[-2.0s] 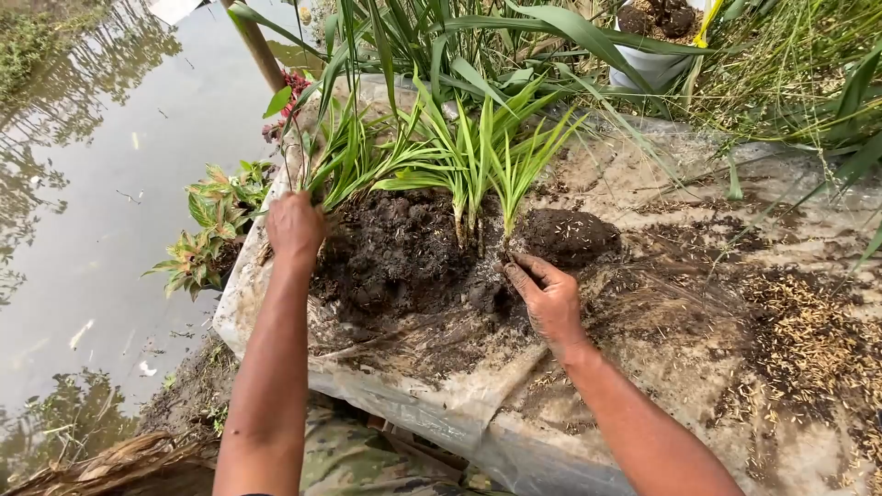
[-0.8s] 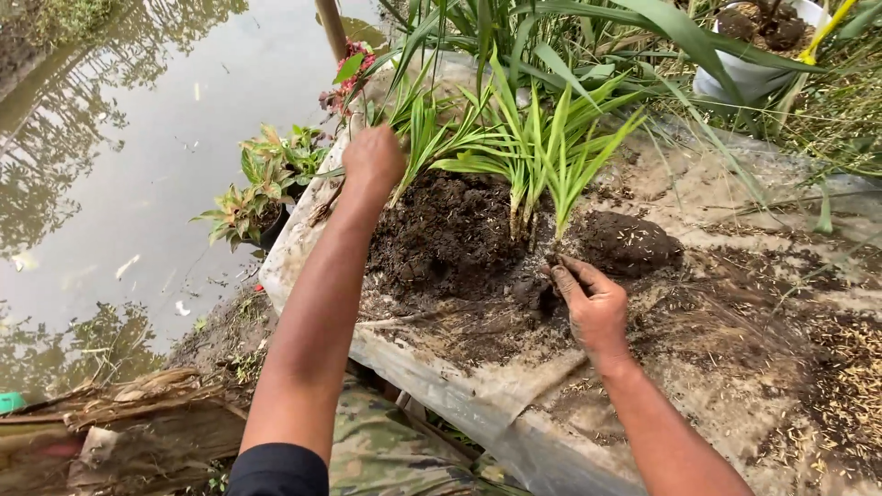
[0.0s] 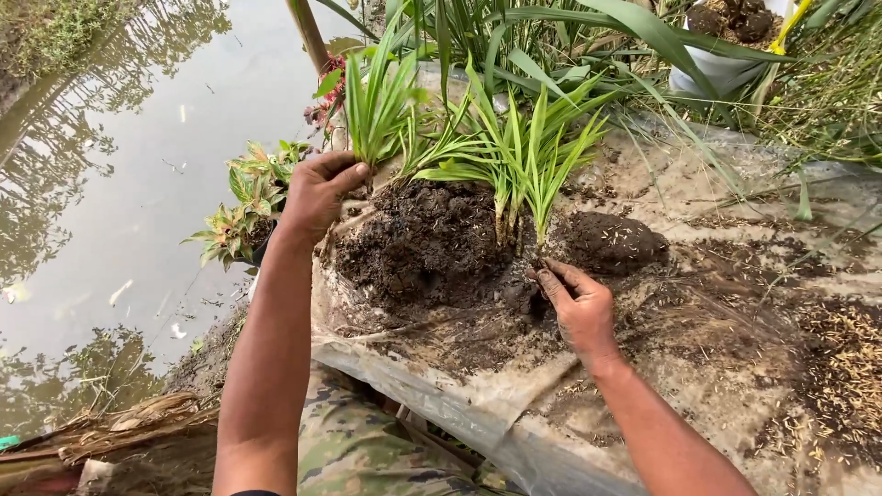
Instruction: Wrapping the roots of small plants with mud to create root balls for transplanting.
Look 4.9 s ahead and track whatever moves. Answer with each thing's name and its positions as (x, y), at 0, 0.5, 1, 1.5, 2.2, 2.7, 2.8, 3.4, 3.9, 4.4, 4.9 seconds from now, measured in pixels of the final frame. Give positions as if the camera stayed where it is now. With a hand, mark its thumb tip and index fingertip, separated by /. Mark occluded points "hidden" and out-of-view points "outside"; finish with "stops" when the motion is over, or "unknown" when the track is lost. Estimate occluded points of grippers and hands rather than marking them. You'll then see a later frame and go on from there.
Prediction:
small green seedling with pale stem: (543, 186) (556, 184) (509, 204) (577, 221) (531, 235) (521, 236) (522, 243) (537, 244) (535, 244) (537, 242) (547, 241)
green seedling with long blade leaves: (372, 113) (408, 152) (481, 194) (506, 202) (503, 211) (497, 212) (503, 218) (507, 220) (502, 219) (519, 217) hidden
left hand: (368, 170)/(366, 158) (404, 210)/(406, 191) (490, 272)/(482, 253) (519, 291)/(513, 270) (517, 285)/(512, 268) (499, 278)/(497, 267) (505, 281)/(503, 269) (515, 286)/(514, 278) (516, 288)/(513, 272) (516, 284)/(521, 275) (508, 279)/(511, 265)
right hand: (543, 278)/(547, 266) (550, 273)/(554, 257) (519, 293)/(519, 276) (527, 289)/(526, 281) (509, 292)/(514, 289) (532, 277)/(522, 269) (531, 280)/(525, 271) (516, 283)/(523, 271) (522, 280)/(524, 269) (527, 278)/(522, 270) (532, 275)/(535, 278)

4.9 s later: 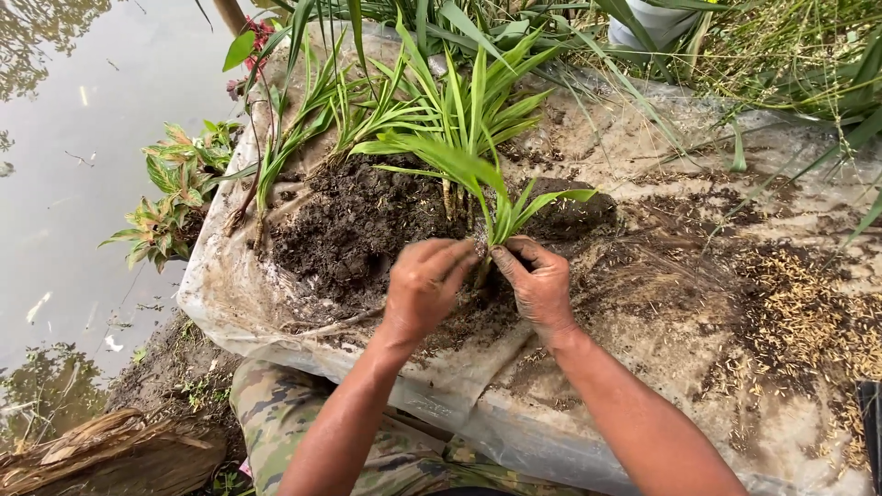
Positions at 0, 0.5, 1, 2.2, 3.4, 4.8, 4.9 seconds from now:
small green seedling with pale stem: (503, 214) (523, 206) (528, 205) (513, 209) stops
thin narrow-leaved seedling: (444, 158) (444, 158) (438, 157) (436, 206) (440, 163) hidden hidden
seedling with long drooping leaves and brown stem: (310, 113) (310, 113) (310, 113) (310, 113) (309, 114) (313, 98) (319, 95)
left hand: (468, 257)/(470, 242) (457, 217)/(456, 210) (457, 201)/(462, 207) (446, 251)/(464, 251) (303, 153)/(316, 157) (304, 176)/(302, 174) (311, 182)/(310, 180)
right hand: (492, 250)/(495, 254) (509, 240)/(509, 242) (512, 237)/(510, 240) (500, 244)/(502, 246) stops

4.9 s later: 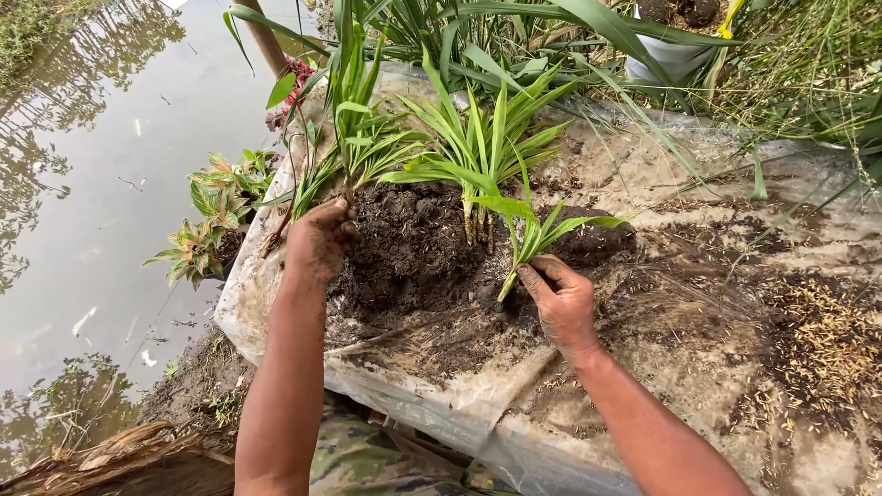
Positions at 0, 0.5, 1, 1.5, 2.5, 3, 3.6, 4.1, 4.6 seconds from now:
small green seedling with pale stem: (532, 234) (538, 231) (542, 230) (543, 229) (540, 229) (542, 229) (543, 229) (539, 235) (594, 233)
seedling with long drooping leaves and brown stem: (349, 121) (359, 162) (370, 180) (313, 137) (346, 141) stops
large broad-leaved green seedling: (482, 142) (482, 142) (482, 142) (482, 142) (482, 142) (475, 106) (415, 155) (395, 184) (350, 184)
left hand: (339, 202)/(338, 200) (372, 221)/(374, 220) (401, 254)/(404, 249) (321, 218)/(329, 217) (469, 203)/(451, 204) (438, 170)/(428, 176) (399, 249)/(407, 240) (393, 288)/(390, 265) (355, 297)/(345, 270)
right hand: (521, 268)/(521, 272) (528, 260)/(527, 266) (530, 257)/(529, 263) (532, 259)/(530, 262) (529, 260)/(529, 264) (531, 259)/(530, 259) (533, 262)/(531, 262) (527, 264)/(526, 265) (571, 268)/(568, 264)

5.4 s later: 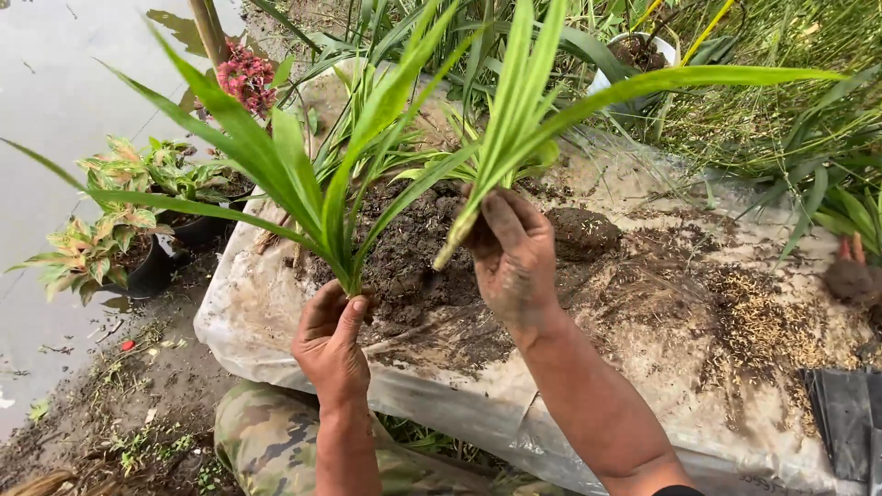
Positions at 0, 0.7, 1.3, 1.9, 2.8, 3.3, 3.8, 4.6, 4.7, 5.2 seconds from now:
large broad-leaved green seedling: (328, 193) (364, 197) (490, 219) (425, 222) (396, 249) (400, 260) (390, 260) stops
small lump of mud: (518, 294) (518, 294) (518, 294) (518, 294) (561, 286) (556, 304) (550, 286) (547, 286) (546, 289) (554, 287)
left hand: (361, 301)/(338, 284) (388, 301)/(370, 285) (464, 310)/(448, 286) (466, 280)/(474, 296) (425, 283)/(432, 313) (432, 281)/(436, 316) (422, 287)/(429, 318) (423, 296)/(427, 315) stops
right hand: (496, 201)/(488, 189) (411, 285)/(402, 271) (482, 301)/(472, 297) (451, 343)/(448, 332) (559, 279)/(549, 262) (554, 264)/(555, 301) (545, 255)/(538, 263) (554, 261)/(528, 255) (546, 268)/(532, 253) (554, 260)/(531, 246)

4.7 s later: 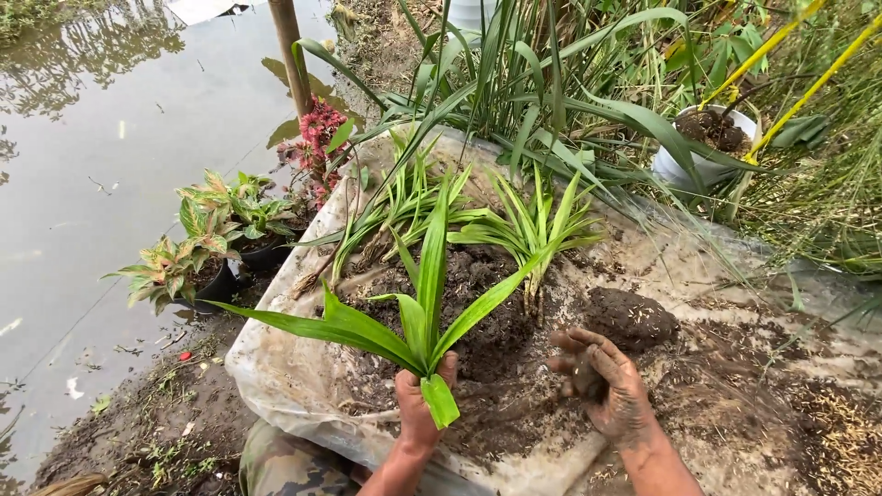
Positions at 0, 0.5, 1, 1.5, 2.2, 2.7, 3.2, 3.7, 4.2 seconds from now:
right hand: (590, 352)/(576, 331) (601, 343)/(577, 322) (585, 346)/(571, 327) (610, 338)/(581, 353) (587, 342)/(573, 329) (594, 344)/(590, 344) (606, 343)/(617, 378) (589, 354)/(585, 336) (590, 349)/(583, 363)

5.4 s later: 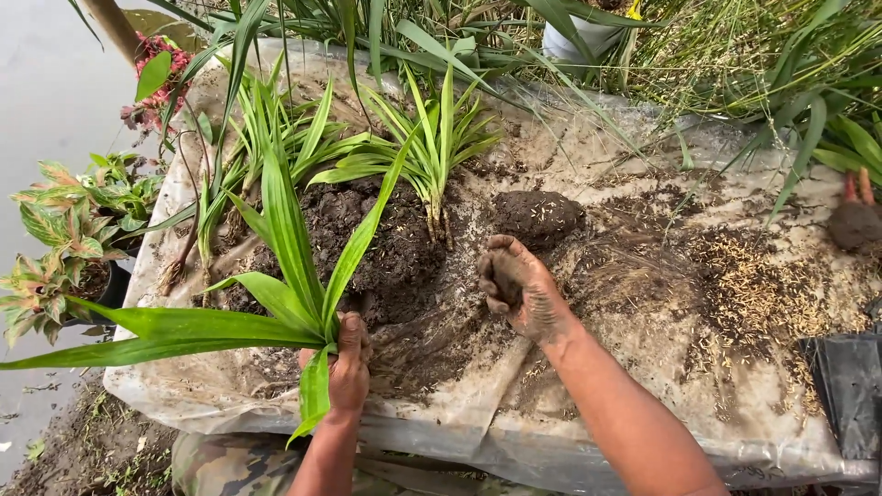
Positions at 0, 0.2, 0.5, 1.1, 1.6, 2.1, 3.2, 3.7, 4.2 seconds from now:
small lump of mud: (507, 280) (513, 284) (500, 280) (505, 283) (514, 295) (513, 295) (504, 299) (507, 294) (485, 284)
right hand: (499, 255)/(494, 244) (507, 265)/(499, 253) (499, 257)/(487, 248) (529, 236)/(488, 258) (529, 243)/(511, 288) (511, 252)/(503, 288) (493, 261)/(503, 299) (492, 269)/(490, 275) (480, 274)/(472, 250)

